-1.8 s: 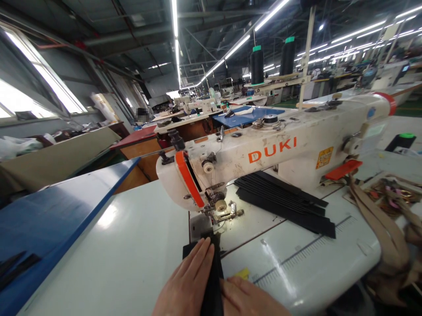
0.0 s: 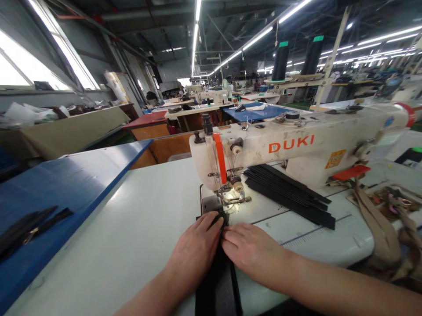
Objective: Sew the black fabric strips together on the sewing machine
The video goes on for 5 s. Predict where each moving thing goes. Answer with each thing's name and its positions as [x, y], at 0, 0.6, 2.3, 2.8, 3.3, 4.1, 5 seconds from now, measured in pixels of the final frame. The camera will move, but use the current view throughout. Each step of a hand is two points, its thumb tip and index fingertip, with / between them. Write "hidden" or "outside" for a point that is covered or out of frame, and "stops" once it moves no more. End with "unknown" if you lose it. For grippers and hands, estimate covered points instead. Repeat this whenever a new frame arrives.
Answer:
black fabric zipper panel: [218, 276] [219, 258] [220, 250] stops
left hand: [215, 232]/[224, 221] [220, 215]/[223, 208] unknown
right hand: [226, 249]/[223, 246] [227, 230]/[225, 229] [258, 289]/[246, 280] [259, 290]/[248, 283] [255, 285]/[244, 282] [252, 298]/[246, 289] [256, 296]/[250, 291]

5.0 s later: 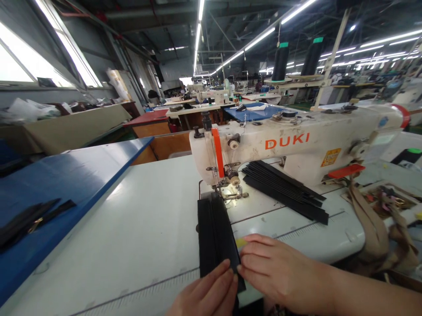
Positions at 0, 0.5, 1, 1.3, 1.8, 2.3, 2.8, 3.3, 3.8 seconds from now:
black fabric zipper panel: [217, 241] [217, 237] [213, 220] [210, 205] [213, 204] [190, 211] [185, 238] [139, 278] [189, 246]
right hand: [249, 283]/[243, 279] [249, 273]/[239, 274] [237, 243]/[235, 246] [230, 221]/[230, 223] [228, 211]/[229, 215] [233, 209]/[230, 216] [237, 209]/[234, 215] [236, 213]/[233, 220] [189, 293]/[183, 265]

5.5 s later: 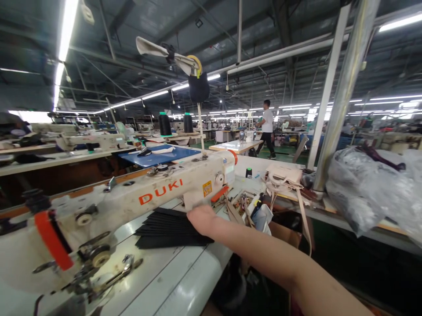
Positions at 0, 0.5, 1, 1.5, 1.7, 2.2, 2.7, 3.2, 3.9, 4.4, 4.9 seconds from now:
black fabric strip: hidden [191, 211] outside outside outside outside outside outside outside outside outside
right hand: [178, 219]/[179, 208] [210, 200]/[199, 199] [134, 306]/[133, 305] outside outside outside outside outside outside outside outside

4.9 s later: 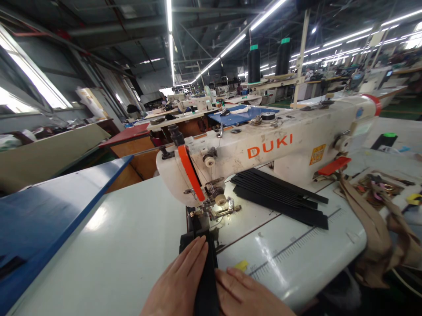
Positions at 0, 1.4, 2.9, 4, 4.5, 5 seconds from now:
black fabric zipper panel: [203, 281] [206, 302] [211, 284] [204, 269] stops
black fabric strip: [208, 283] [213, 307] [226, 285] [220, 269] stops
left hand: [186, 280]/[210, 246] [199, 268]/[213, 248] [208, 240]/[214, 227] unknown
right hand: [215, 306]/[199, 290] [213, 284]/[210, 279] [218, 245]/[217, 245] [231, 258]/[221, 255] [231, 259]/[222, 256] [249, 305]/[237, 307]

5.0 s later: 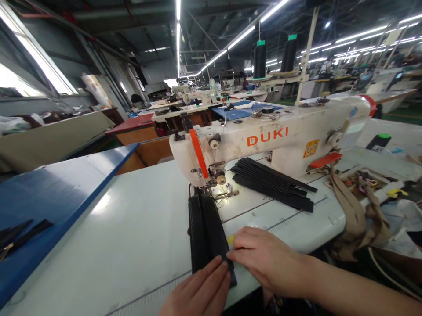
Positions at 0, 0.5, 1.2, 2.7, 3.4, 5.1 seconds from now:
black fabric zipper panel: [205, 237] [203, 237] [203, 238] [202, 229] [197, 199] [145, 261]
black fabric strip: [216, 236] [214, 236] [215, 237] [213, 230] [206, 200] [156, 259]
right hand: [238, 262]/[229, 264] [240, 265]/[230, 270] [244, 265]/[233, 276] [234, 264]/[230, 267] [220, 212]/[219, 214] [226, 222]/[220, 228]

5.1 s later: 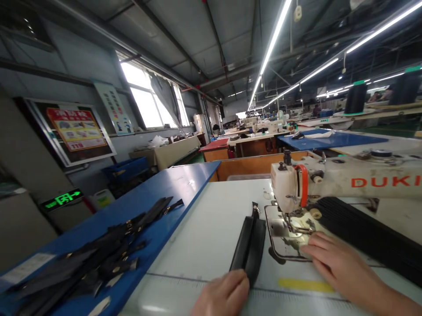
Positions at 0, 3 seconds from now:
black fabric zipper panel: [249, 248] [261, 292]
black fabric strip: [256, 251] [261, 305]
left hand: [247, 296]/[255, 288] [205, 305]/[212, 287]
right hand: [313, 256]/[304, 259] outside/[317, 299]

